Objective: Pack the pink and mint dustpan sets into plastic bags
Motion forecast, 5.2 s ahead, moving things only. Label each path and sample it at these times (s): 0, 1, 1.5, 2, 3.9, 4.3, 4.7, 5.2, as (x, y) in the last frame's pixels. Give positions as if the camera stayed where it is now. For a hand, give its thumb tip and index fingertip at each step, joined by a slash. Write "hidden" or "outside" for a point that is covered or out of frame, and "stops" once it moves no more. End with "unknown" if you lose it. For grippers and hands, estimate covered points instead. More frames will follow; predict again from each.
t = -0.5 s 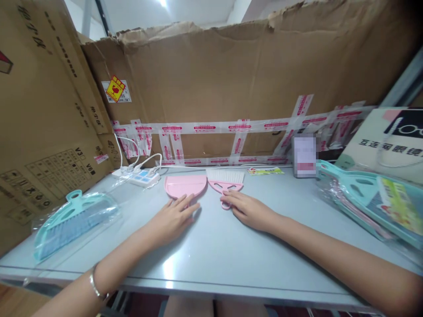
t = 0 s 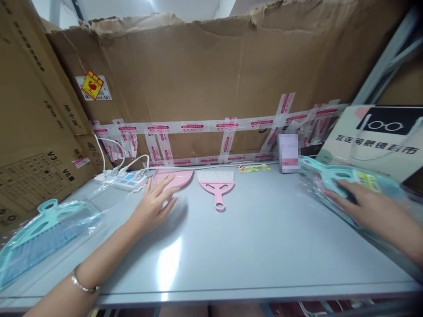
mint dustpan: (352, 185) (196, 184) (198, 184) (254, 145) (174, 178) stops
mint brush with blue bristles: (354, 180) (200, 178) (203, 179) (258, 144) (214, 179) stops
yellow-green label card: (368, 181) (210, 181) (212, 205) (254, 188) stops
clear plastic bag: (350, 182) (201, 174) (183, 163) (93, 184) (91, 208) stops
pink dustpan: (328, 182) (328, 182) (328, 182) (328, 182) hidden hidden (189, 171) (200, 188)
pink brush with white bristles: hidden (331, 183) (331, 183) (331, 183) hidden hidden (192, 165) (202, 184)
yellow-green label card: hidden (344, 195) (344, 195) (344, 195) hidden hidden (205, 166) (210, 188)
clear plastic bag: hidden (331, 189) (331, 189) (331, 189) hidden hidden (195, 168) (200, 183)
left hand: (173, 198)/(181, 190) (179, 175)/(183, 178) (153, 159)/(164, 167) (60, 156)/outside (160, 186)/(174, 176) (180, 177)/(185, 168) (188, 175)/(182, 182) (178, 170)/(171, 191)
right hand: (325, 192)/(330, 182) (223, 180)/(221, 178) (213, 192)/(215, 187) (268, 157)/(270, 157) unknown

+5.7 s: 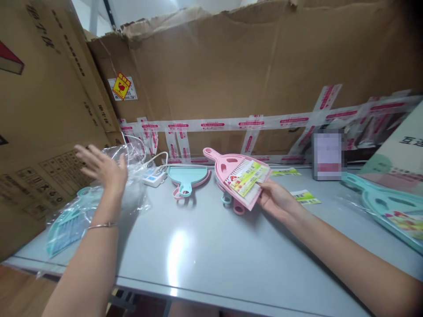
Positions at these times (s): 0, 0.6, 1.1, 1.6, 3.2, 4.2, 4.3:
pink dustpan: (237, 178) (213, 173) (210, 179) (208, 178) (191, 174) stops
pink brush with white bristles: (239, 174) (218, 171) (217, 178) (216, 177) (234, 176) stops
yellow-green label card: (246, 178) (229, 174) (279, 183) (289, 187) stops
mint dustpan: (390, 208) (390, 208) (390, 208) (390, 208) (284, 159) (214, 179) (219, 181)
mint brush with blue bristles: (395, 208) (395, 208) (395, 208) (395, 208) (288, 159) (217, 179) (221, 181)
yellow-green label card: (406, 224) (406, 224) (406, 224) (406, 224) (304, 166) (216, 180) (222, 181)
clear plastic bag: (383, 210) (383, 210) (383, 210) (383, 210) (280, 164) (212, 175) (211, 172)
left hand: (131, 154)/(121, 156) (198, 161)/(196, 152) (206, 168)/(201, 159) (216, 177)/(207, 164) (219, 174)/(225, 173) (181, 157)/(182, 152) (192, 168)/(191, 165)
right hand: (253, 183)/(250, 171) (264, 176)/(268, 171) (264, 172)/(275, 165) (215, 180)/(212, 174) (300, 210)/(290, 192) (224, 182)/(220, 186) (229, 186)/(227, 188)

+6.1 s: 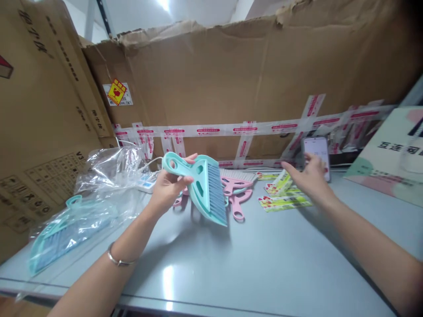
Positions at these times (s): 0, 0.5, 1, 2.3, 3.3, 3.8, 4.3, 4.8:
mint dustpan: (202, 187) (191, 183) (185, 175) (183, 174) (211, 228) (211, 187) (208, 203) (204, 199)
mint brush with blue bristles: (208, 185) (234, 178) (226, 189) (223, 184) (228, 177) (228, 177) (228, 177) (237, 183)
left hand: (195, 176)/(195, 166) (178, 166)/(175, 161) (187, 177)/(177, 171) (178, 174)/(172, 167) (171, 178)/(180, 162) (191, 181)/(191, 170) (193, 183)/(194, 175) (188, 180)/(190, 174)
right hand: (281, 161)/(290, 152) (236, 170)/(238, 167) (217, 184)/(217, 185) (245, 188)/(233, 188) (231, 186)/(225, 189) (242, 180)/(237, 178) (237, 196)/(225, 186) (243, 185)/(234, 184)

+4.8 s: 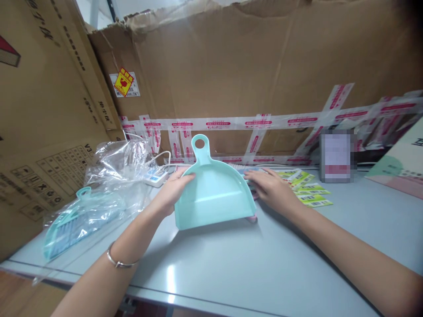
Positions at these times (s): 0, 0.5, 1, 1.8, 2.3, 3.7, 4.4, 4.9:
mint dustpan: (213, 195) (220, 209) (210, 221) (236, 221) (243, 238) (234, 197) (225, 187) (225, 188)
mint brush with blue bristles: (251, 180) (248, 185) (242, 194) (238, 214) (243, 228) (234, 191) (225, 183) (225, 184)
left hand: (197, 175)/(199, 169) (205, 183)/(210, 170) (214, 187)/(221, 178) (228, 196)/(230, 189) (234, 203)/(238, 200) (221, 191)/(215, 174) (214, 183)/(207, 168) (215, 184)/(208, 169)

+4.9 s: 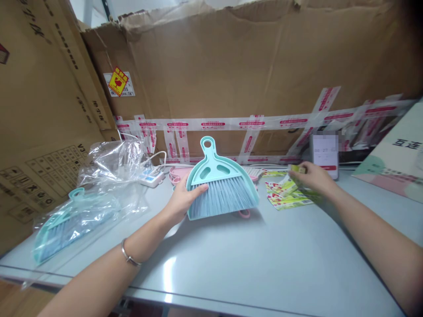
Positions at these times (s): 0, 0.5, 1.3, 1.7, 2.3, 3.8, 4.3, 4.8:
mint dustpan: (220, 187) (216, 176) (217, 183) (220, 176) (233, 179) (216, 206) (233, 190) (218, 206)
mint brush with blue bristles: (219, 182) (216, 178) (217, 181) (219, 174) (233, 177) (218, 203) (234, 185) (220, 204)
yellow-green label card: (293, 176) (224, 204) (225, 189) (223, 180) (237, 181) (217, 205) (239, 190) (220, 199)
clear plastic bag: (117, 158) (117, 158) (117, 158) (117, 158) (117, 159) (160, 155) (186, 134) (196, 157)
left hand: (210, 184)/(203, 169) (211, 184)/(203, 171) (205, 175)/(203, 170) (209, 182)/(195, 163) (158, 156)/(155, 152) (170, 163)/(173, 161) (181, 170)/(186, 166) (202, 181)/(206, 177)
right hand: (288, 170)/(298, 171) (232, 188)/(242, 188) (236, 181)/(247, 183) (257, 178)/(281, 166) (238, 184)/(238, 177) (225, 201)/(222, 201) (241, 195)/(237, 182) (228, 199)/(223, 194)

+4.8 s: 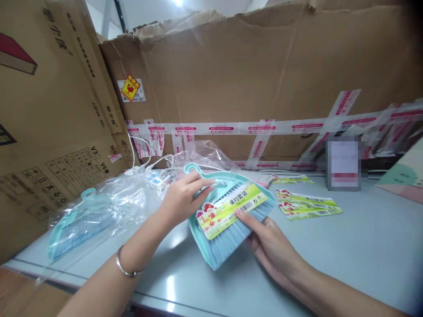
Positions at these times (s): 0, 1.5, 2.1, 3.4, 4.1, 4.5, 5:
mint dustpan: (226, 214) (246, 189) (235, 185) (227, 182) (228, 174) (229, 175) (235, 174)
mint brush with blue bristles: (228, 211) (246, 187) (235, 182) (227, 180) (228, 171) (229, 173) (235, 172)
yellow-green label card: (231, 210) (251, 193) (237, 187) (229, 183) (228, 176) (229, 178) (235, 177)
clear plastic bag: (205, 163) (225, 162) (220, 163) (221, 170) (229, 180) (231, 181) (235, 182)
left hand: (209, 187)/(214, 183) (223, 187)/(214, 172) (221, 192)/(217, 185) (211, 181)/(210, 177) (211, 187)/(209, 190) (213, 188)/(211, 192) (219, 189)/(200, 170)
right hand: (237, 207)/(232, 201) (250, 195)/(252, 187) (258, 186)/(255, 185) (250, 198)/(244, 185) (243, 190)/(251, 202) (247, 189)/(247, 183) (253, 188)/(259, 180)

